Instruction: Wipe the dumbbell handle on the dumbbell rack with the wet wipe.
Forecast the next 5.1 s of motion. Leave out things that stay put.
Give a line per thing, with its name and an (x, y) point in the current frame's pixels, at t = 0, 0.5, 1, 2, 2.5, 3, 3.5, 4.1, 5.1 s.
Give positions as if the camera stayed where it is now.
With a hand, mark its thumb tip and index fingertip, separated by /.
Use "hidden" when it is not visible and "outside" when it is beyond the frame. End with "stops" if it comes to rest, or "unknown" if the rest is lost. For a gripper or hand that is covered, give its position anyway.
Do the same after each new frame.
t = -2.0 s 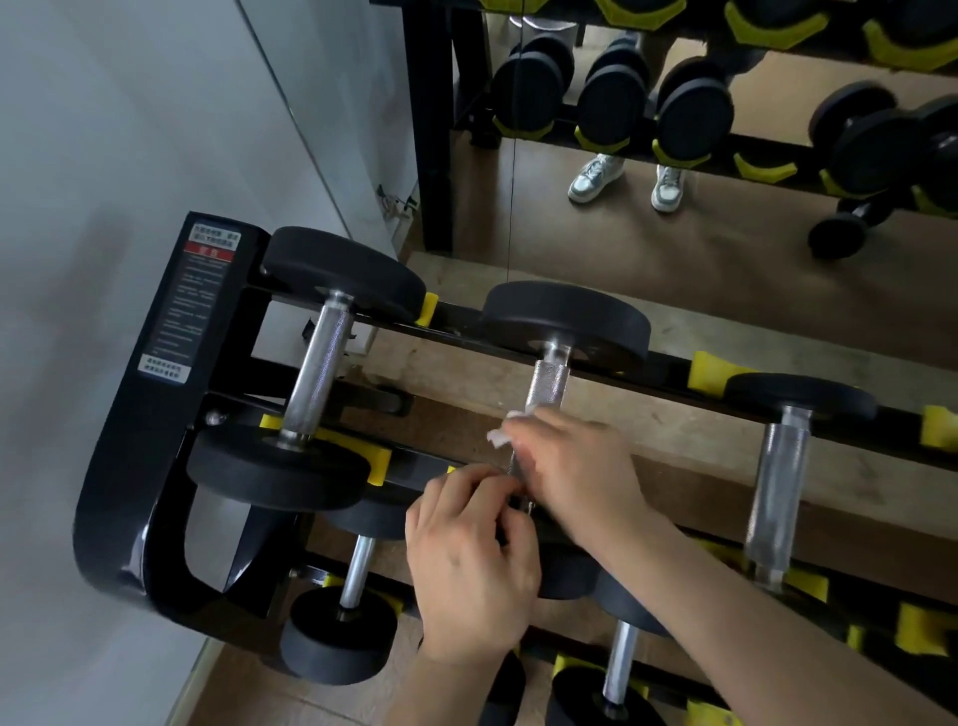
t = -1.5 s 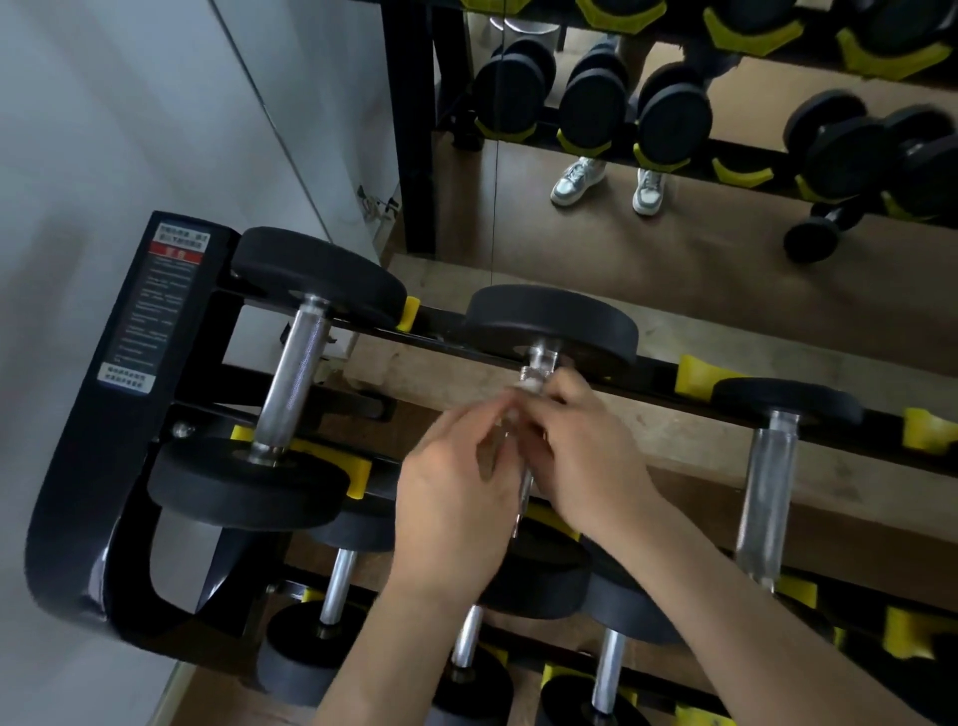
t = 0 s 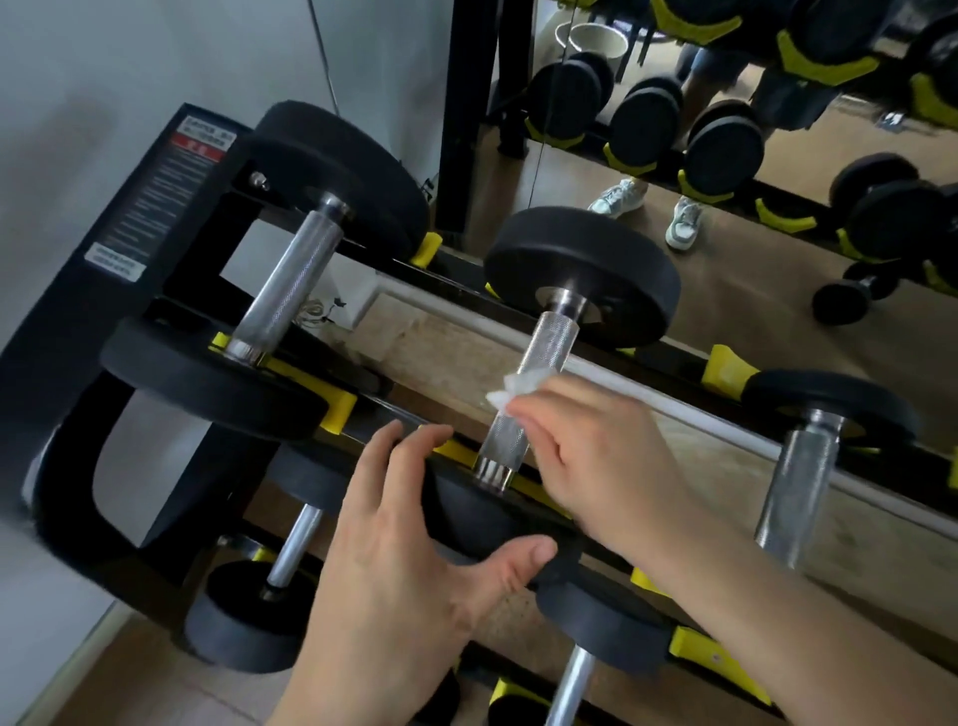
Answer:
white wet wipe: (515, 391) (506, 401) (493, 389) (523, 390) (487, 411) (519, 394) (532, 413) (543, 390) (541, 336)
large black dumbbell with chrome handle: (528, 389) (523, 392) (525, 393) (524, 376) (515, 365) (524, 372) (531, 383) (527, 388) (530, 378)
left hand: (558, 568)/(457, 422) (555, 552)/(459, 430) (581, 574)/(533, 528) (538, 434)/(497, 505) (485, 409)/(459, 502) (504, 420)/(473, 499) (587, 525)/(528, 503) (532, 604)/(533, 556) (501, 569)/(508, 471)
right hand: (524, 416)/(505, 406) (525, 401)/(510, 398) (516, 378)/(507, 388) (538, 384)/(523, 374) (511, 401)/(491, 394) (535, 391)/(517, 378) (524, 418)/(524, 412) (536, 381)/(550, 371) (540, 327)/(548, 335)

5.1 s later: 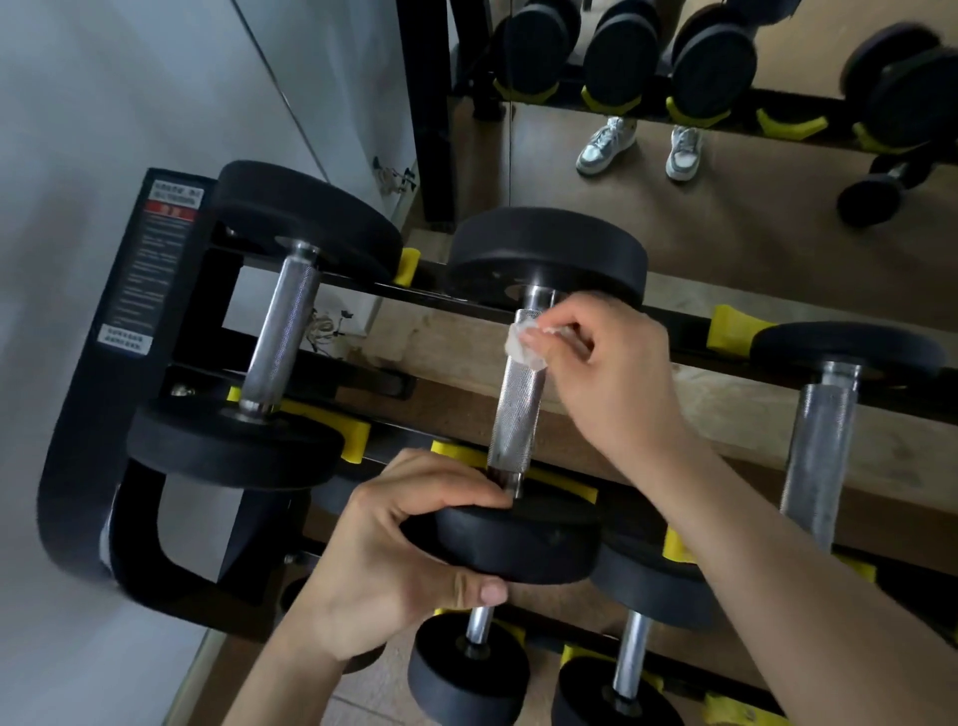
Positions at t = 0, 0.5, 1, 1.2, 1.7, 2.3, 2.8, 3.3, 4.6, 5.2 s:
white wet wipe: (527, 343) (527, 365) (554, 320) (554, 337) (540, 400) (505, 466) (558, 426) (520, 347) (507, 469) (913, 671)
left hand: (516, 594)/(512, 492) (541, 384)/(540, 331) (563, 317)/(562, 300) (541, 301)/(544, 299) (539, 398)/(529, 397) (488, 485)/(529, 454) (487, 498)/(507, 492) (486, 494)/(506, 496) (489, 493)/(509, 495) (871, 643)/(884, 614)
right hand: (524, 334)/(534, 340) (538, 369)/(525, 339) (575, 327)/(565, 309) (560, 346)/(558, 321) (551, 417)/(541, 410) (496, 466)/(482, 449) (556, 416)/(550, 414) (543, 341)/(537, 359) (507, 481)/(487, 488) outside/(786, 646)

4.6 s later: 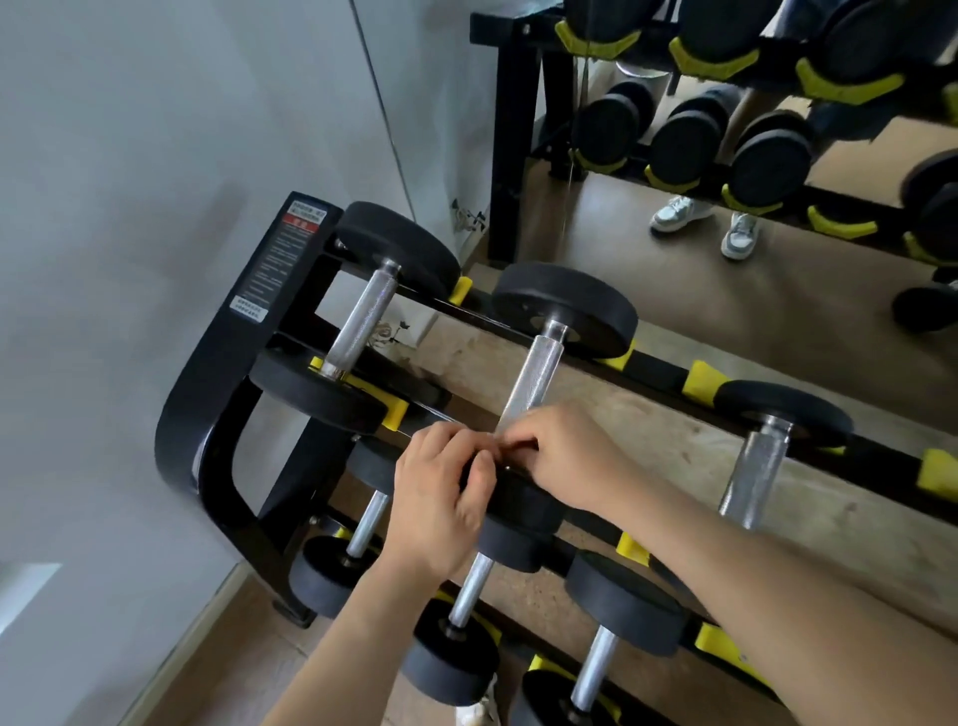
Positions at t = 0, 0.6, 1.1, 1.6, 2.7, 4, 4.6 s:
white wet wipe: (501, 443) (645, 499) outside outside outside (805, 532) (776, 491)
left hand: (482, 446)/(498, 458) (625, 479)/(643, 477) outside/(933, 686) outside outside/(950, 534) (821, 538)/(809, 542) (776, 493)/(784, 493)
right hand: (499, 451)/(485, 454) (614, 519)/(595, 485) outside outside outside (857, 517)/(829, 502) (788, 485)/(776, 479)

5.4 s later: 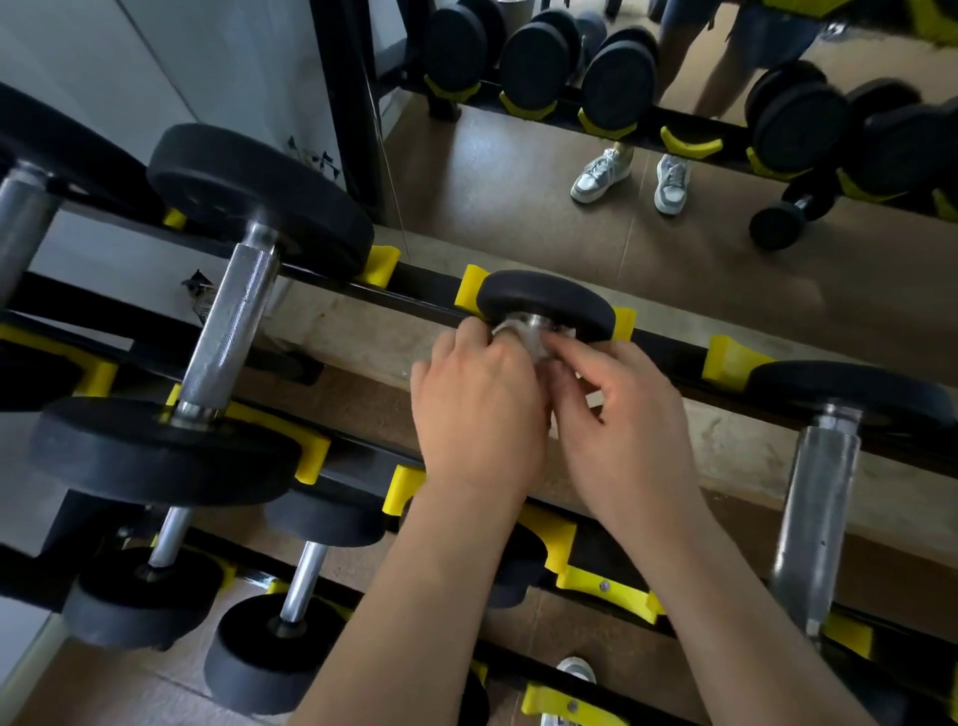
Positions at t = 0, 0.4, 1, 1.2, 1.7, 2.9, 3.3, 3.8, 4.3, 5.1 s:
white wet wipe: (522, 337) (535, 335) (487, 484) (496, 418) (495, 413) (479, 448) (487, 413) (505, 415) (500, 336) (528, 342)
left hand: (525, 358)/(511, 360) (525, 383)/(524, 379) (525, 599)/(517, 555) (506, 599)/(510, 557) (496, 554)/(514, 517) (441, 548)/(465, 506) (450, 566)/(474, 513) (501, 594)/(502, 558) (476, 587)/(483, 523) (452, 588)/(473, 520)
right hand: (552, 361)/(538, 326) (542, 353)/(540, 324) (499, 480)/(491, 483) (510, 419)/(499, 428) (518, 418)/(507, 415) (500, 445)/(489, 447) (513, 406)/(504, 409) (516, 412)/(508, 408) (528, 342)/(516, 338) (543, 354)/(541, 336)

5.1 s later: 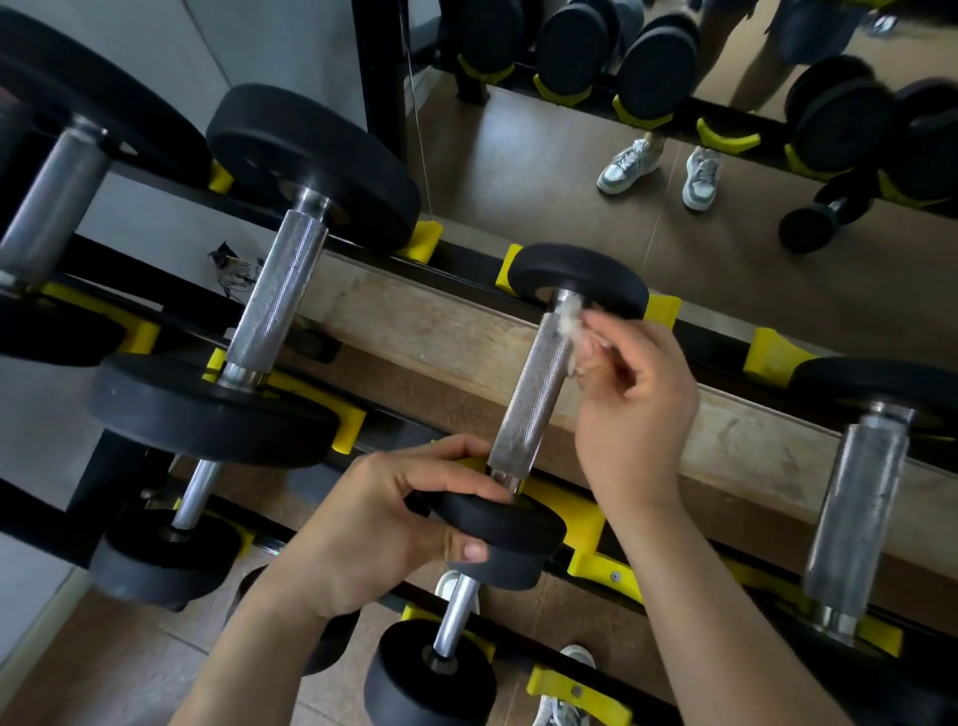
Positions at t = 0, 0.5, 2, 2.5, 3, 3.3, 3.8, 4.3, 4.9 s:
white wet wipe: (572, 325) (562, 331) (548, 384) (516, 454) (553, 405) (548, 393) (548, 401) (537, 379) (531, 421)
left hand: (492, 560)/(515, 496) (530, 586)/(546, 524) (552, 598)/(548, 542) (520, 551)/(524, 495) (498, 554)/(535, 494) (556, 592)/(548, 517) (526, 542)/(522, 497) (506, 551)/(527, 479) (544, 531)/(573, 523)
right hand: (587, 337)/(585, 319) (574, 344)/(572, 347) (562, 382)/(559, 392) (535, 445)/(525, 450) (570, 395)/(555, 384) (545, 393)/(539, 364) (541, 406)/(547, 397) (546, 370)/(549, 370) (550, 415)/(534, 408)

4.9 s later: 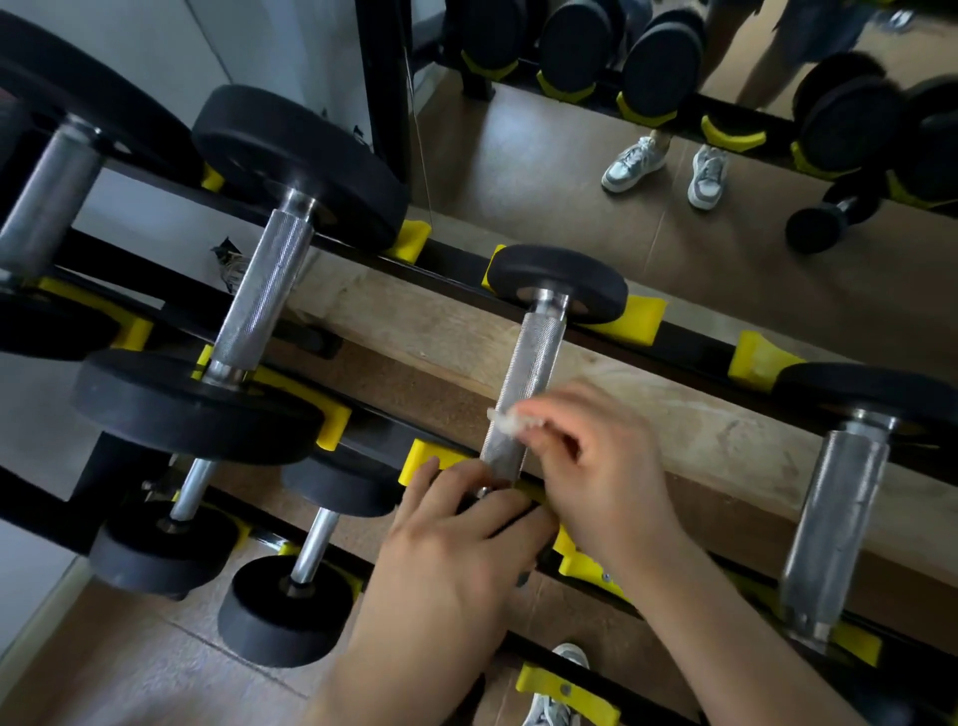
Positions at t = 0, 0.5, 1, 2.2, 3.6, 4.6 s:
white wet wipe: (510, 422) (536, 329) (553, 352) (592, 359) (542, 410) (550, 339)
small black dumbbell with chrome handle: (522, 392) (523, 397) (536, 409) (536, 409) (529, 398) (511, 396)
left hand: (519, 531)/(548, 523) (524, 552)/(541, 513) (566, 350)/(570, 327) (587, 348)/(586, 355) (503, 560)/(521, 513) (497, 477)/(510, 421)
right hand: (529, 416)/(513, 408) (568, 329)/(561, 315) (567, 370)/(582, 322) (603, 428)/(596, 368) (552, 397)/(546, 390) (567, 336)/(563, 336)

